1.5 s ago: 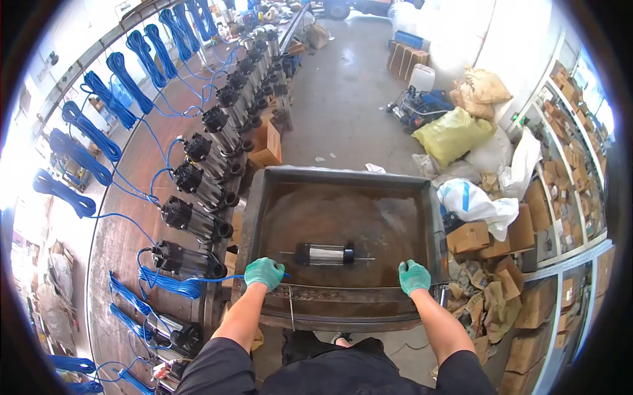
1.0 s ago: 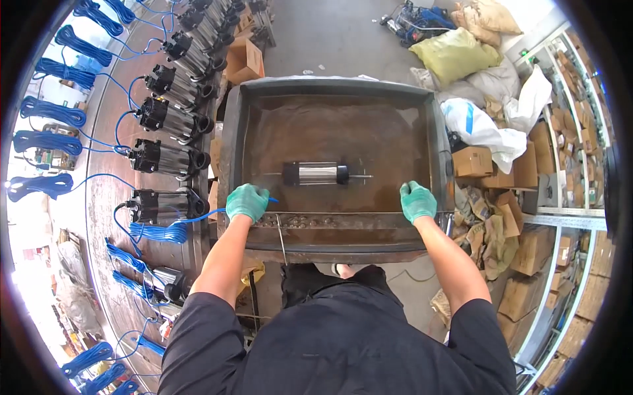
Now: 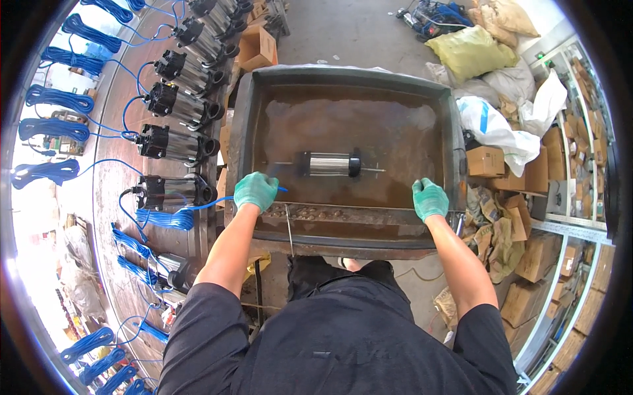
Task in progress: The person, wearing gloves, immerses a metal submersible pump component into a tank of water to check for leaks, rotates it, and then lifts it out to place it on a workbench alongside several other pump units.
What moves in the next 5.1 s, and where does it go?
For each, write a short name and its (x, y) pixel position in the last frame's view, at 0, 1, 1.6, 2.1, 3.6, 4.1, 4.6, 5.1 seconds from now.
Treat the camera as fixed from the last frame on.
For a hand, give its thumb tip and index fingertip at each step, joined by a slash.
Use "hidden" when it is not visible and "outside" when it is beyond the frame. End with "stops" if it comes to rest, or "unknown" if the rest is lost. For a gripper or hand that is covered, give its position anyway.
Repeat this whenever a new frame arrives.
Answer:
steel and black submersible pump: (328, 164) (328, 164) (328, 164) (328, 164) (334, 168) (326, 162) (296, 178) (284, 221)
metal rod air fitting: (373, 170) (373, 170) (373, 170) (373, 170) (373, 170) (373, 170) (343, 178) (349, 211)
left hand: (274, 178)/(267, 184) (273, 178)/(266, 185) (273, 177)/(266, 185) (283, 179)/(277, 177) (332, 172)/(327, 167) (315, 162)/(307, 161) (307, 180)/(288, 182) (321, 231)/(308, 231)
right hand: (420, 180)/(423, 185) (419, 180)/(423, 186) (420, 179)/(423, 185) (420, 180)/(422, 187) (415, 177)/(415, 182) (410, 180)/(413, 186) (360, 198)/(366, 170) (365, 224)/(359, 214)

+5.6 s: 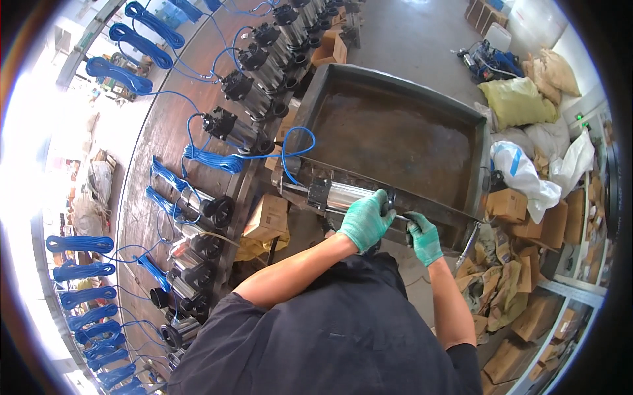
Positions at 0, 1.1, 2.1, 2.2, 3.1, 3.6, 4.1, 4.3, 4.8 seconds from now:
metal rod plug fitting: (294, 188) (301, 189) (303, 189) (304, 189) (304, 189) (304, 189) (305, 187) (300, 189) (281, 180)
metal rod air fitting: (404, 218) (406, 224) (411, 224) (410, 223) (412, 225) (411, 225) (420, 223) stops
left hand: (392, 211)/(384, 206) (298, 177)/(298, 182) (304, 178)/(301, 180) (306, 175)/(301, 187) (301, 178)/(303, 182) (302, 177)/(303, 184) (303, 178)/(304, 184) (293, 183)/(301, 179) (275, 171)/(274, 184)

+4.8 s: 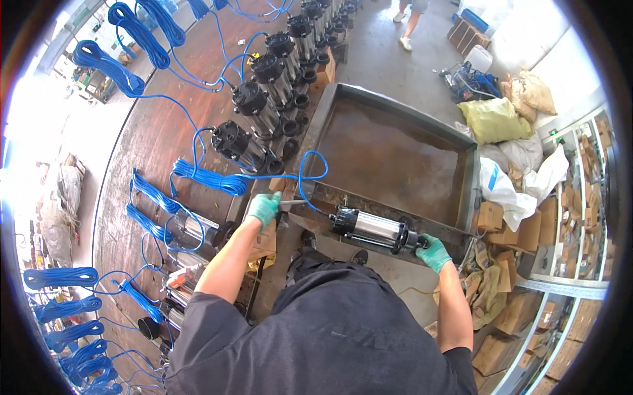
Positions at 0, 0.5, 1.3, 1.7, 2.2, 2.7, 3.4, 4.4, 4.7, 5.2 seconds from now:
steel and black submersible pump: (374, 230) (374, 229) (374, 229) (408, 235) (412, 236) (405, 232) (403, 232) (373, 230) (377, 229) (380, 227)
metal rod plug fitting: (290, 202) (287, 181) hidden hidden hidden hidden hidden hidden hidden hidden
metal rod air fitting: (420, 244) (438, 246) hidden hidden hidden hidden hidden hidden hidden hidden
left hand: (280, 192)/(278, 205) (285, 184)/(278, 175) (314, 197)/(315, 210) (400, 209)/(403, 218) (412, 210)/(417, 220) (365, 180)/(370, 189) (366, 204)/(368, 214) (289, 189)/(297, 201) (254, 183)/(248, 190) (240, 173)/(233, 183)
right hand: (417, 249)/(413, 239) (435, 251)/(434, 254) (445, 247)/(451, 245) (419, 242)/(421, 236) (418, 242)/(419, 237) (421, 242)/(426, 234) (415, 238)/(419, 236) (409, 228)/(412, 224) (412, 228)/(416, 216) (416, 226)/(418, 215)

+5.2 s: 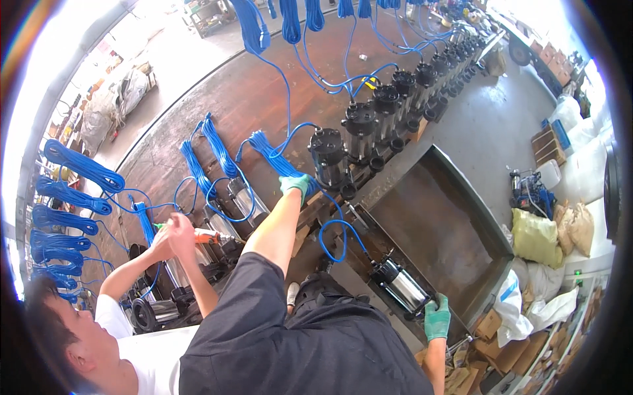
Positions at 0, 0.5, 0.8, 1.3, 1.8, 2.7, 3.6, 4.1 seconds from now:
steel and black submersible pump: (404, 287) (401, 282) (402, 281) (404, 281) (372, 264) (279, 186) stops
coiled blue power cable: (281, 163) (208, 137) (154, 71) (171, 58) (179, 69) (180, 71) (180, 57) (180, 57)
left hand: (307, 175)/(295, 180) (243, 151)/(226, 141) (202, 101)/(181, 91) (205, 92)/(190, 86) (208, 94)/(181, 87) (211, 88)/(185, 82) (398, 218)/(384, 221) (408, 202)/(395, 204)
right hand: (432, 302)/(439, 293) (431, 297)/(433, 290) (431, 295)/(432, 288) (430, 298)/(432, 290) (408, 290)/(407, 271) (329, 205)/(330, 205) (454, 290)/(452, 294) (467, 272)/(465, 279)

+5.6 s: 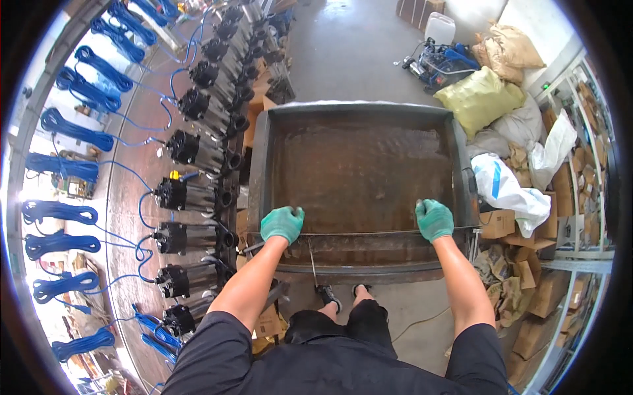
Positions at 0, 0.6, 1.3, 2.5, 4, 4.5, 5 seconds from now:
steel and black submersible pump: (188, 316) (188, 316) (188, 316) hidden (193, 314) (267, 307) (359, 252)
rectangular metal water tank: (362, 183) (373, 191) (364, 187) stops
left hand: (300, 208)/(293, 216) (261, 249)/(258, 241) (251, 289)/(252, 283) (272, 242)/(273, 235) (151, 313)/(163, 312) (185, 328)/(212, 334) (292, 243)/(306, 246)
right hand: (420, 202)/(425, 209) (415, 202)/(416, 208) (476, 254)/(480, 251) (458, 245)/(455, 246) (422, 235)/(420, 229) (315, 298)/(303, 273) (398, 250)/(400, 235)

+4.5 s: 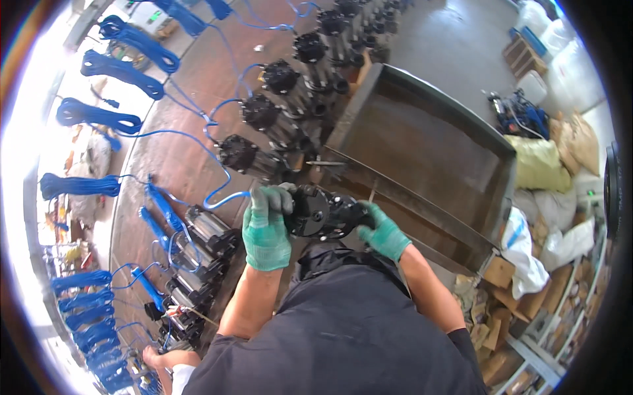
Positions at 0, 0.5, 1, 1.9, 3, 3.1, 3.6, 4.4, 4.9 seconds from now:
steel and black submersible pump: (324, 213) (402, 214) (401, 212) (401, 210) (394, 211) stops
coiled blue power cable: (99, 117) (99, 117) (99, 117) (79, 120) (198, 158) stops
metal rod air fitting: hidden hidden hidden hidden hidden hidden hidden (441, 250) (430, 234)
left hand: (254, 189)/(279, 208) (353, 176)/(362, 186) (195, 156)/(202, 158) (105, 124)/(98, 123) (358, 197)/(348, 185) (363, 199)/(351, 186) (367, 204)/(350, 183) (364, 203)/(345, 178) (368, 205)/(350, 181)
right hand: (361, 228)/(361, 202) (441, 224)/(446, 214) (439, 221)/(442, 214) (438, 217)/(441, 211) (456, 271)/(466, 273) (461, 280)/(472, 285) (472, 269)/(477, 267) (446, 260)/(447, 254) (435, 235)/(432, 231)

